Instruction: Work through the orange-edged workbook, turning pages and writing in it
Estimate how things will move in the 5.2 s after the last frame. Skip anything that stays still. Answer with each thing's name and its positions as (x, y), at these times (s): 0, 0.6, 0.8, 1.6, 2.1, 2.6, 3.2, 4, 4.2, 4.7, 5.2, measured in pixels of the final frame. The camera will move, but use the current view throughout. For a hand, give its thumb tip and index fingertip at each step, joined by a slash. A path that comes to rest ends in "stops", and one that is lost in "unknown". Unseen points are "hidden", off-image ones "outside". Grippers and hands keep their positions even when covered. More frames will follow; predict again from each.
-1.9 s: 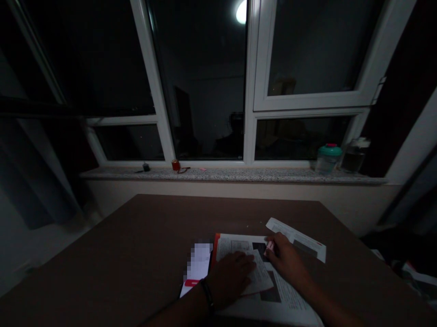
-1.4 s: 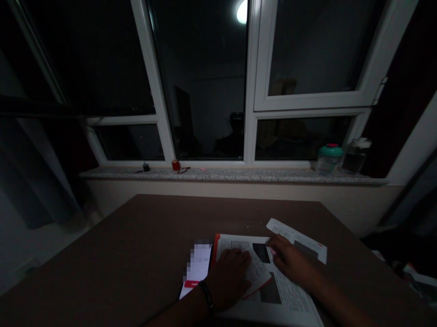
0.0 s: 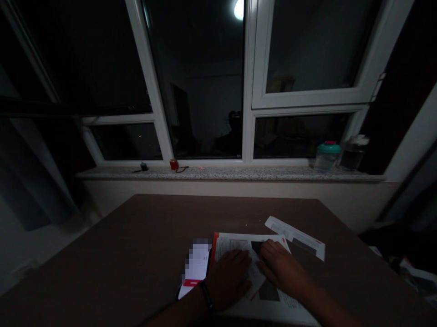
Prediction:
left hand: (250, 286)/(254, 261) (250, 287)/(254, 267) (251, 288)/(254, 267) (249, 286)/(250, 278) (249, 286)/(251, 277) (249, 286)/(252, 277) (249, 285)/(252, 277) (249, 285)/(253, 280) (250, 286)/(253, 281) (250, 285)/(252, 282) (250, 284)/(256, 280)
right hand: (262, 262)/(262, 265) (262, 267)/(256, 269) (263, 268)/(255, 271) (263, 270)/(255, 275) (263, 273)/(256, 275) (264, 276)/(254, 275) (264, 278)/(254, 275) (263, 270)/(248, 261) (263, 270)/(246, 256) (264, 271)/(246, 255) (265, 270)/(249, 251)

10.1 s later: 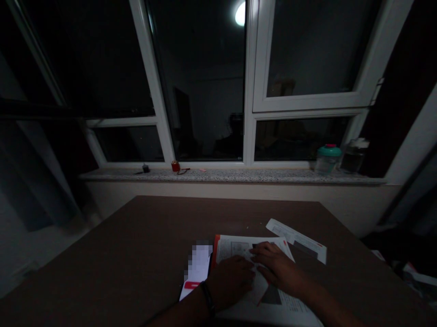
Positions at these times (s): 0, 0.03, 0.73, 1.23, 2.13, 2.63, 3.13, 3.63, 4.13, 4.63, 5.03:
small folded printed paper piece: (257, 282) (257, 281) (257, 281) (257, 281) (257, 282) (257, 282) (257, 282) (253, 277) (254, 278) (253, 276) (255, 272)
left hand: (252, 286)/(257, 282) (252, 286)/(257, 282) (253, 286)/(255, 284) (253, 285)/(256, 283) (253, 287)/(257, 283) (253, 288)/(256, 283) (253, 287)/(256, 284) (247, 280)/(253, 278) (246, 280)/(253, 277) (247, 282)/(254, 278) (253, 302)/(257, 276)
right hand: (262, 269)/(250, 264) (262, 270)/(251, 266) (266, 272)/(252, 263) (266, 272)/(251, 261) (266, 271)/(251, 262) (267, 271)/(255, 265) (266, 271)/(255, 266) (264, 268)/(251, 257) (266, 268)/(257, 269) (268, 273)/(263, 278) (277, 256)/(268, 251)

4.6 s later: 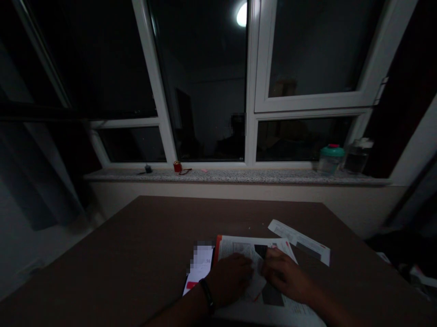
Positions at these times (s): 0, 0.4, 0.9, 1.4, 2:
small pink pen-like tool: (274, 245) (275, 249) (275, 254) (263, 252) (260, 267)
left hand: (249, 282)/(256, 279) (255, 303)/(259, 277) (250, 298)/(259, 275) (244, 295)/(259, 275) (245, 296)/(261, 276)
right hand: (270, 273)/(265, 279) (279, 257)/(271, 251) (279, 256)/(275, 256) (263, 255)/(266, 259) (263, 276)/(266, 274)

